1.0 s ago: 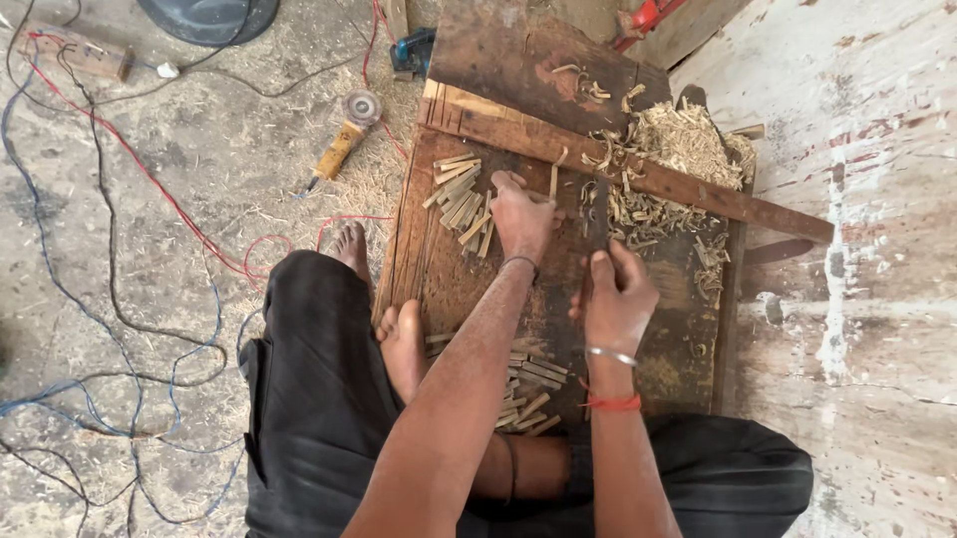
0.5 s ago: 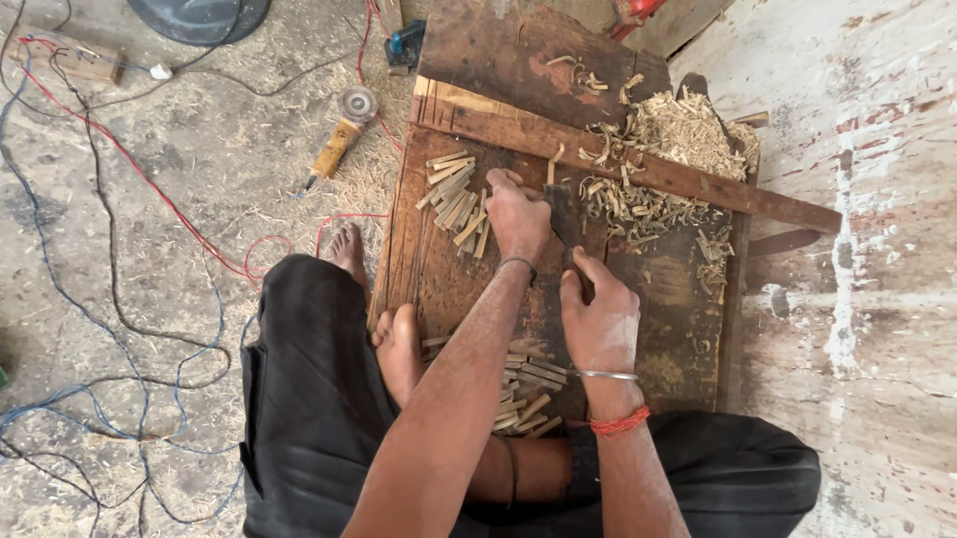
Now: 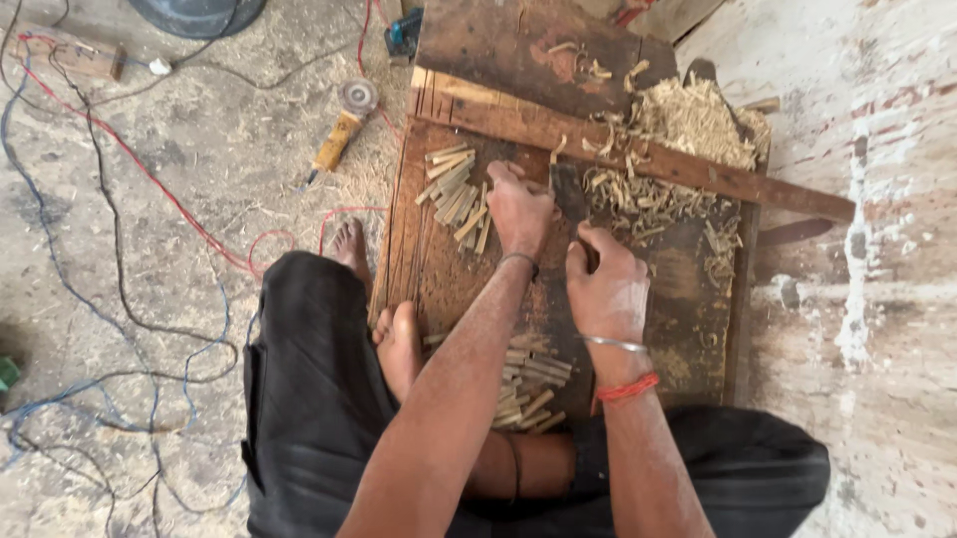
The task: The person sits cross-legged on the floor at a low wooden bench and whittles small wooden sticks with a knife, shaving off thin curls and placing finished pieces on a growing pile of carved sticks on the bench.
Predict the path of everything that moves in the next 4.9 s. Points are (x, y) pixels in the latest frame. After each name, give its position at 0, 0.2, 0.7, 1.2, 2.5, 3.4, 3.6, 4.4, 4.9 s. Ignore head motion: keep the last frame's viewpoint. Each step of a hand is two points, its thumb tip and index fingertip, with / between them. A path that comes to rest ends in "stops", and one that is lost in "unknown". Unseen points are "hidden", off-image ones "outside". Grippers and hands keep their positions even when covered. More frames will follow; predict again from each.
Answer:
dark-bladed knife: (579, 224) (577, 234) (579, 223) (581, 233) (569, 203) (573, 230) (572, 229) (574, 241) (572, 241)
left hand: (544, 192)/(521, 179) (534, 189)/(517, 172) (545, 193)/(522, 176) (541, 195)/(523, 176) (541, 194)/(522, 172) (536, 186)/(541, 176) (531, 187)/(529, 173) (528, 198)/(523, 184) (530, 194)/(521, 178)
right hand: (576, 247)/(582, 230) (577, 252)/(584, 232) (575, 248)/(588, 222) (580, 262)/(596, 239) (555, 224)/(571, 213) (576, 264)/(585, 230) (574, 270)/(584, 232) (572, 268)/(584, 243) (574, 275)/(584, 251)

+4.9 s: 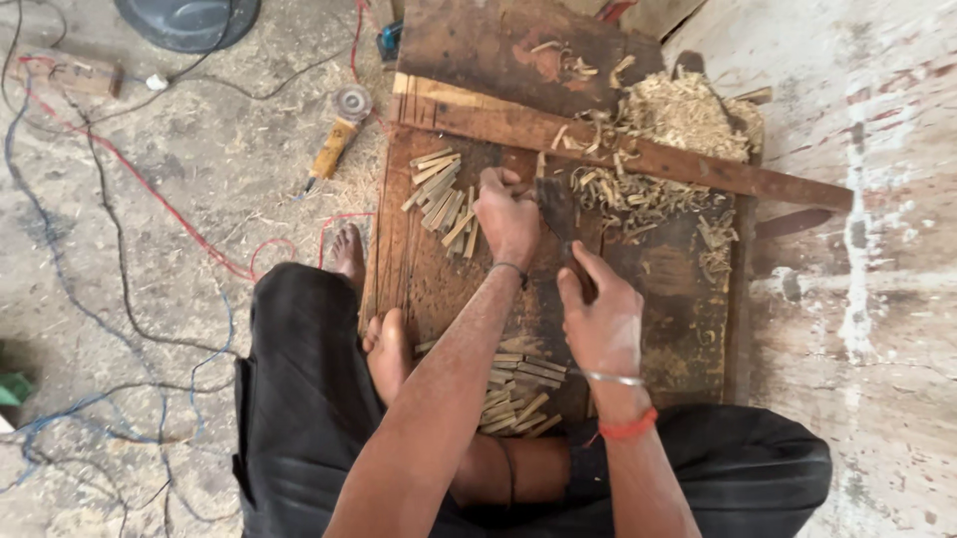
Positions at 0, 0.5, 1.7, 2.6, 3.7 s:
dark-bladed knife: (565, 239) (566, 224) (570, 236) (569, 217) (560, 203)
right hand: (568, 273)/(579, 249) (564, 257)/(572, 230) (569, 263)/(578, 236) (569, 247)/(578, 222) (557, 234)/(570, 216)

